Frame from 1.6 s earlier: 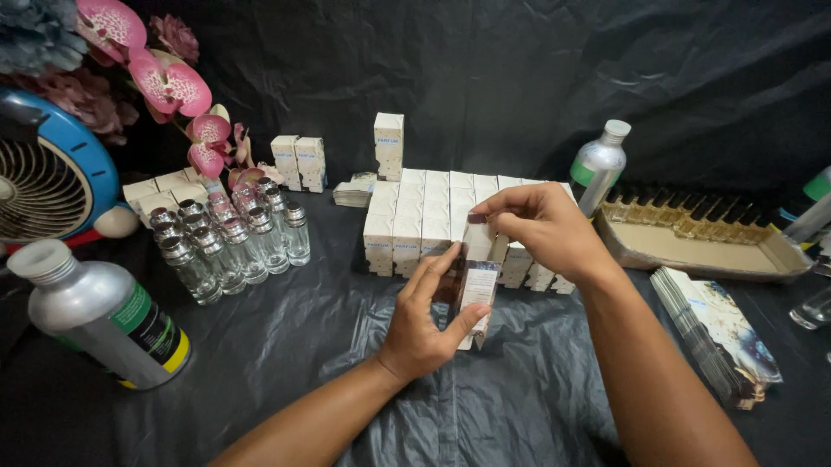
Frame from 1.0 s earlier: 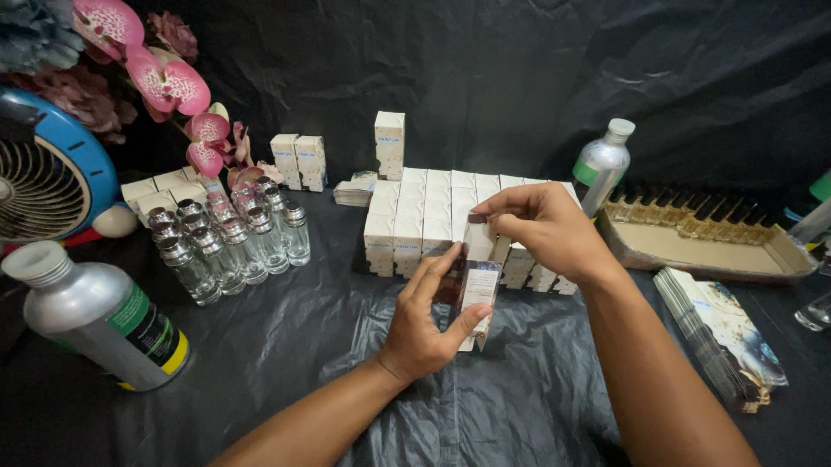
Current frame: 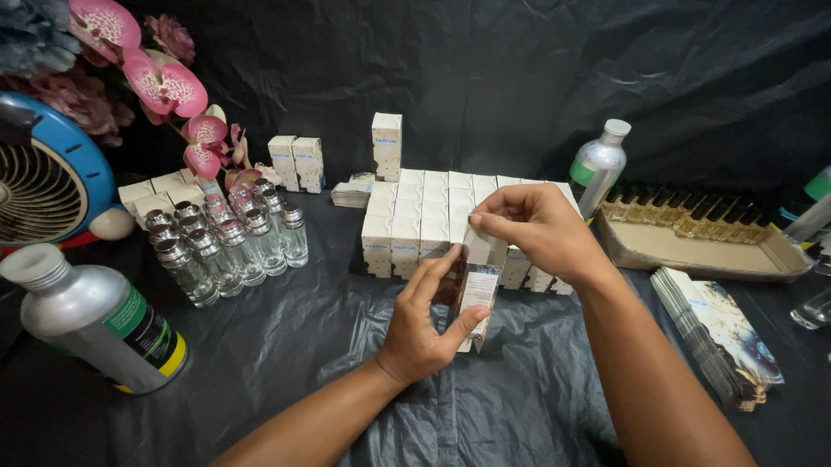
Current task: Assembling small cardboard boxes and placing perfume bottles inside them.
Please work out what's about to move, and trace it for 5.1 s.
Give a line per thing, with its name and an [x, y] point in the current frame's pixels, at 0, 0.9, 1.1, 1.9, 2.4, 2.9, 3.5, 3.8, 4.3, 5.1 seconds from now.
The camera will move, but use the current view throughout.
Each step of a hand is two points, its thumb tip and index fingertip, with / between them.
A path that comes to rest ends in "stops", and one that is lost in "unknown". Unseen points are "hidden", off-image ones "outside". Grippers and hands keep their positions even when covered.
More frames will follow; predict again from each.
small white printed perfume box: [476, 291] [475, 289] [476, 293] [471, 289] [462, 282] [460, 281] [446, 255] [479, 261] [587, 287] [643, 279]
left hand: [487, 310]/[460, 246] [485, 307]/[458, 243] [485, 314]/[457, 244] [480, 307]/[460, 236] [469, 289]/[454, 241] [469, 286]/[447, 231] [442, 246]/[413, 229] [463, 284]/[449, 229] [591, 309]/[581, 274] [643, 292]/[634, 258]
right hand: [473, 221]/[468, 221] [486, 235]/[471, 218] [484, 225]/[476, 214] [469, 252]/[460, 228] [470, 230]/[465, 228] [469, 246]/[465, 240] [473, 297]/[460, 220] [509, 263]/[503, 167] [619, 213]/[603, 182] [704, 220]/[692, 201]

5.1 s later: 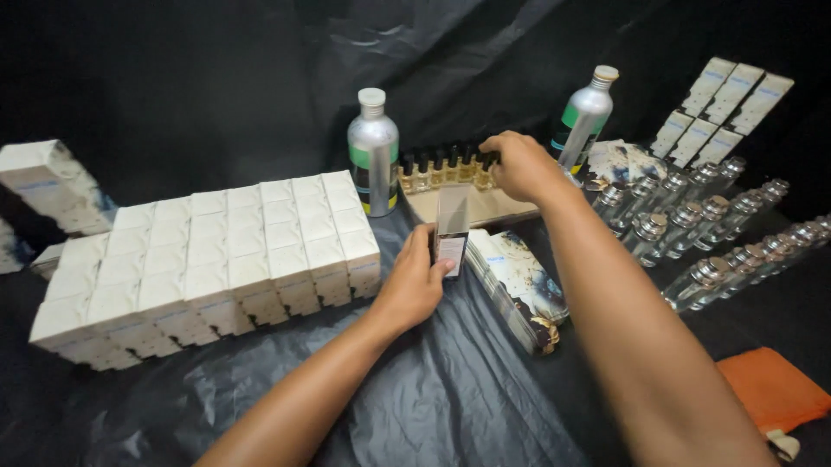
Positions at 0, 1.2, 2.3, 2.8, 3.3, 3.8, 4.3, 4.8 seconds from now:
small white printed perfume box: [449, 246] [458, 240] [278, 323] [265, 330] [267, 332] [245, 348] stops
small amber perfume bottle with black cap: hidden [489, 167] [234, 296] hidden hidden hidden hidden hidden
left hand: [452, 260]/[438, 227] [463, 256]/[444, 226] [284, 333]/[262, 299] [274, 343]/[249, 305] [274, 346]/[248, 306] [266, 352]/[231, 293] [257, 351]/[223, 296] [255, 349]/[250, 306]
right hand: [495, 167]/[482, 150] [488, 169]/[483, 154] [220, 277]/[231, 257] [244, 313]/[242, 299] [257, 313]/[245, 300] [218, 294]/[225, 270] [258, 338]/[250, 303] [257, 256]/[253, 249]

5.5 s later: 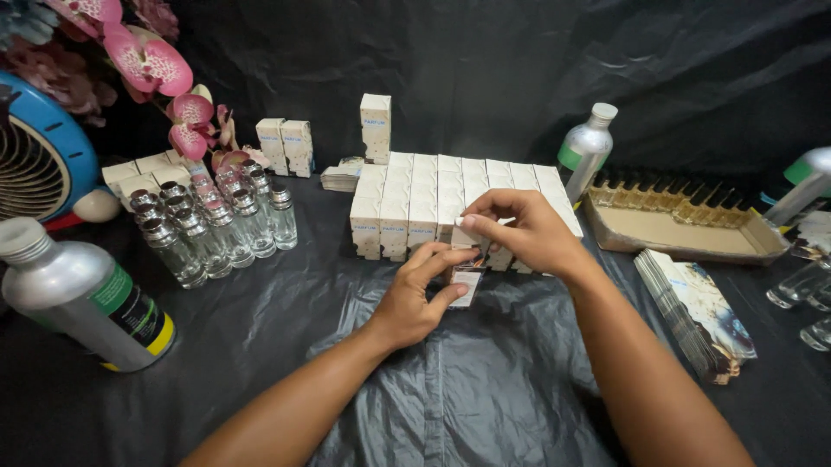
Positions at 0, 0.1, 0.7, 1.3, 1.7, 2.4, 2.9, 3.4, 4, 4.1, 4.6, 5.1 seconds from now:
left hand: [465, 286]/[476, 254] [466, 286]/[475, 253] [466, 286]/[477, 251] [466, 284]/[476, 250] [465, 283]/[476, 250] [464, 284]/[473, 251] [464, 286]/[476, 253] [465, 284]/[476, 253] [464, 284]/[476, 252] [464, 284]/[476, 252] [461, 283]/[458, 251] [461, 282]/[443, 252]
right hand: [464, 220]/[463, 214] [462, 222]/[463, 216] [458, 224]/[462, 219] [460, 222]/[461, 218] [461, 222]/[459, 216] [461, 220]/[459, 217] [457, 221]/[461, 218] [458, 223]/[460, 217] [463, 222]/[461, 215] [470, 223]/[462, 215] [469, 246]/[460, 239] [464, 266]/[465, 259]

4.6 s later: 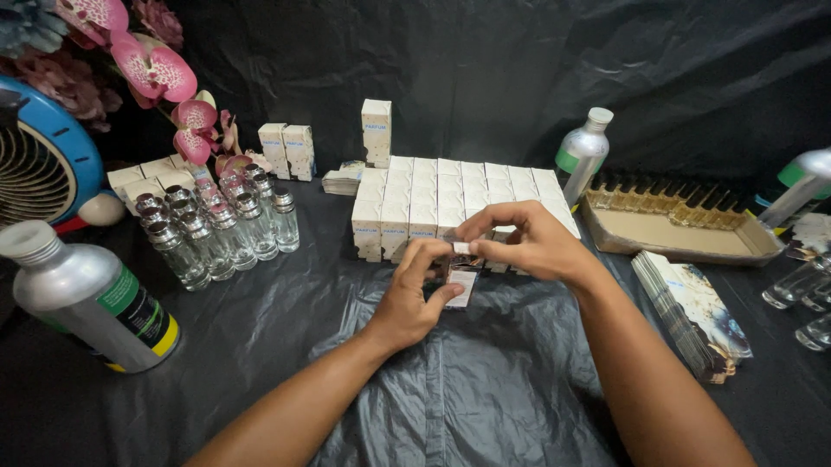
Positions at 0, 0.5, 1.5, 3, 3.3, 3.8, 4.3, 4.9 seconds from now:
small white printed perfume box: [460, 282] [459, 280] [464, 280] [406, 135] [404, 137] [403, 136] stops
left hand: [461, 285]/[457, 253] [461, 283]/[443, 254] [464, 291]/[455, 245] [386, 153]/[355, 86] [390, 147]/[384, 97] [389, 145]/[387, 97] [416, 120]/[415, 117] [657, 229]/[639, 226]
right hand: [468, 247]/[460, 241] [464, 267]/[464, 261] [480, 294]/[473, 259] [410, 125]/[398, 104] [404, 127]/[394, 106] [405, 130]/[396, 104] [439, 113]/[438, 111] [673, 231]/[672, 223]

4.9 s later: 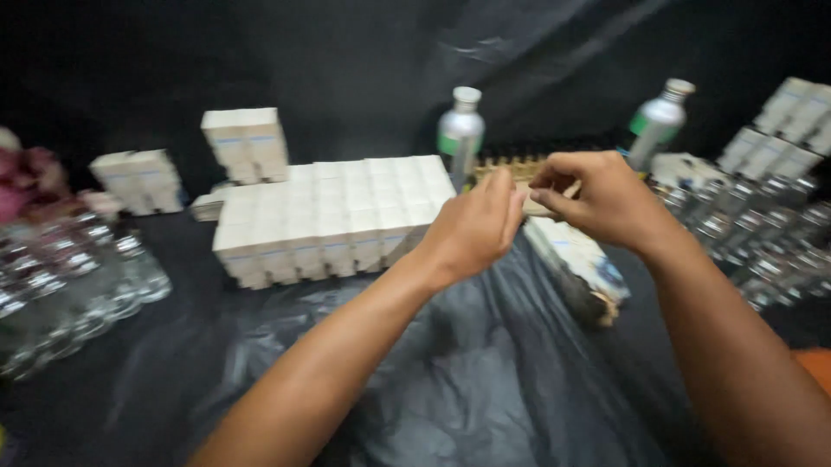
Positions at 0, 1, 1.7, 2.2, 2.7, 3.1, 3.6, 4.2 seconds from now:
small white printed perfume box: [583, 259] [583, 259] [515, 220] [379, 222] [346, 226] stops
left hand: [524, 198]/[510, 197] [571, 256]/[559, 252] [551, 195]/[517, 184] [395, 201]/[379, 198] [349, 201]/[344, 197] [337, 202]/[337, 197] stops
right hand: [540, 196]/[538, 189] [584, 253]/[598, 250] [529, 230]/[531, 176] [397, 187]/[412, 139] [370, 230]/[374, 181] [369, 257]/[365, 199] [370, 236]/[369, 184] [370, 239]/[368, 190]

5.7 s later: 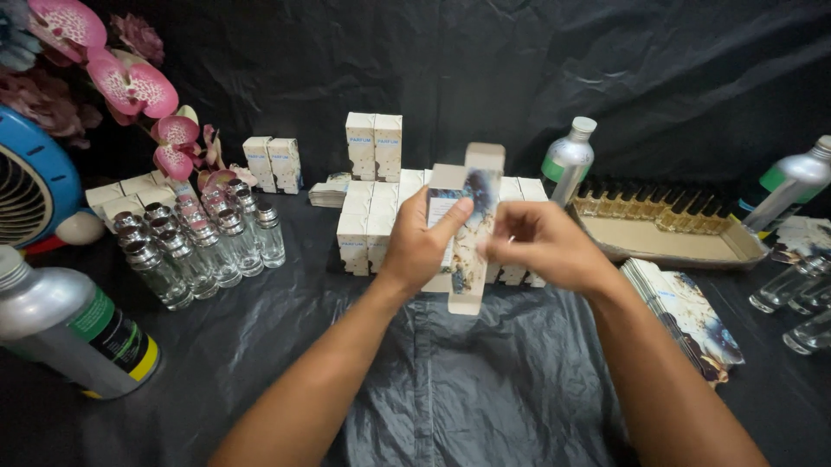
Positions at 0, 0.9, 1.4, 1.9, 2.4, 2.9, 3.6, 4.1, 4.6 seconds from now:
small white printed perfume box: [465, 228] [470, 236] [468, 238] [467, 230] [478, 241] [478, 255] [474, 263] [461, 268] [461, 269]
left hand: [477, 194]/[470, 207] [482, 206]/[477, 226] [482, 203]/[472, 220] [472, 210]/[478, 214] [493, 232]/[477, 204] [497, 253]/[475, 220] [488, 286]/[466, 214] [471, 286]/[447, 235] [473, 288]/[446, 238]
right hand: [478, 248]/[487, 247] [481, 229]/[487, 232] [494, 217]/[500, 219] [490, 230]/[486, 232] [517, 193]/[506, 192] [486, 169]/[479, 184] [482, 204]/[473, 198] [470, 204]/[462, 196] [470, 203]/[460, 194]

